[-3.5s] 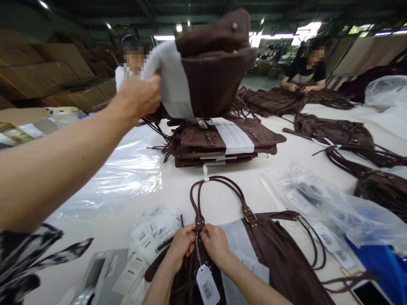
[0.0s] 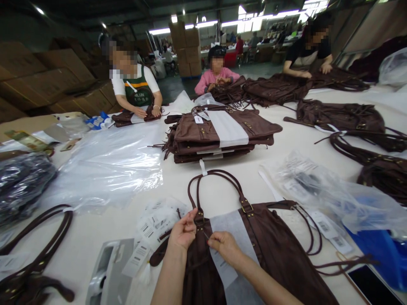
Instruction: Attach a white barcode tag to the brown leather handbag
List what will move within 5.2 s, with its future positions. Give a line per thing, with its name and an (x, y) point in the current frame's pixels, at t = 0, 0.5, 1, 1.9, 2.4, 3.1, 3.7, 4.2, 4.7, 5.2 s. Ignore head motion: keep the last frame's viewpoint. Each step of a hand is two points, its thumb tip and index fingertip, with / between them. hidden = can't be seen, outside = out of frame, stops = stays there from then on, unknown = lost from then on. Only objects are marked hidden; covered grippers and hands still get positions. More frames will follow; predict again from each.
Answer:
white barcode tag: (199, 238) (185, 211) stops
grey hang tag: (224, 268) (223, 272) (216, 271) (220, 258) (220, 260) (211, 260) (206, 256) stops
left hand: (193, 219)/(193, 216) (188, 240)/(190, 242) (195, 248)/(199, 251) (195, 244)/(196, 247) (195, 246)/(197, 248) (201, 244)/(204, 245) (199, 243)/(202, 245) (198, 244)/(201, 242) (197, 245)/(200, 240) (199, 244)/(204, 239)
right hand: (210, 243)/(209, 249) (208, 245)/(207, 251) (209, 245)/(204, 247) (209, 263)/(200, 250) (208, 253)/(202, 252) (205, 244)/(204, 241) (203, 241)/(200, 243) (206, 236)/(203, 239) (204, 248)/(200, 244) (206, 243)/(203, 245)

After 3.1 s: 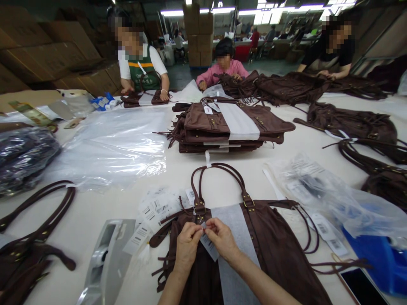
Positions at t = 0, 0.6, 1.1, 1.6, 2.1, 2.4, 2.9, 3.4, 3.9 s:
grey hang tag: (211, 245) (205, 241) (208, 244) (204, 240) (206, 242) (208, 244) (208, 243) (206, 234) (205, 236)
left hand: (203, 230)/(205, 231) (201, 229)/(203, 230) (199, 229)/(202, 228) (198, 230)/(201, 226) (200, 230)/(205, 226) (202, 226)/(205, 226) (201, 228)/(205, 225) (194, 226)/(189, 217) (197, 225)/(201, 223)
right hand: (207, 230)/(206, 227) (205, 227)/(201, 229) (207, 223)/(205, 225) (205, 233)/(201, 229) (208, 229)/(204, 231) (207, 226)/(204, 223) (206, 221)/(205, 225) (204, 215)/(204, 220) (202, 218)/(202, 222)

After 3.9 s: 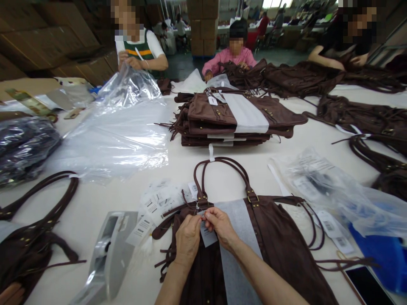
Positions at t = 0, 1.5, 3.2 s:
right hand: (205, 213)/(205, 216) (202, 215)/(203, 220) (212, 223)/(208, 213)

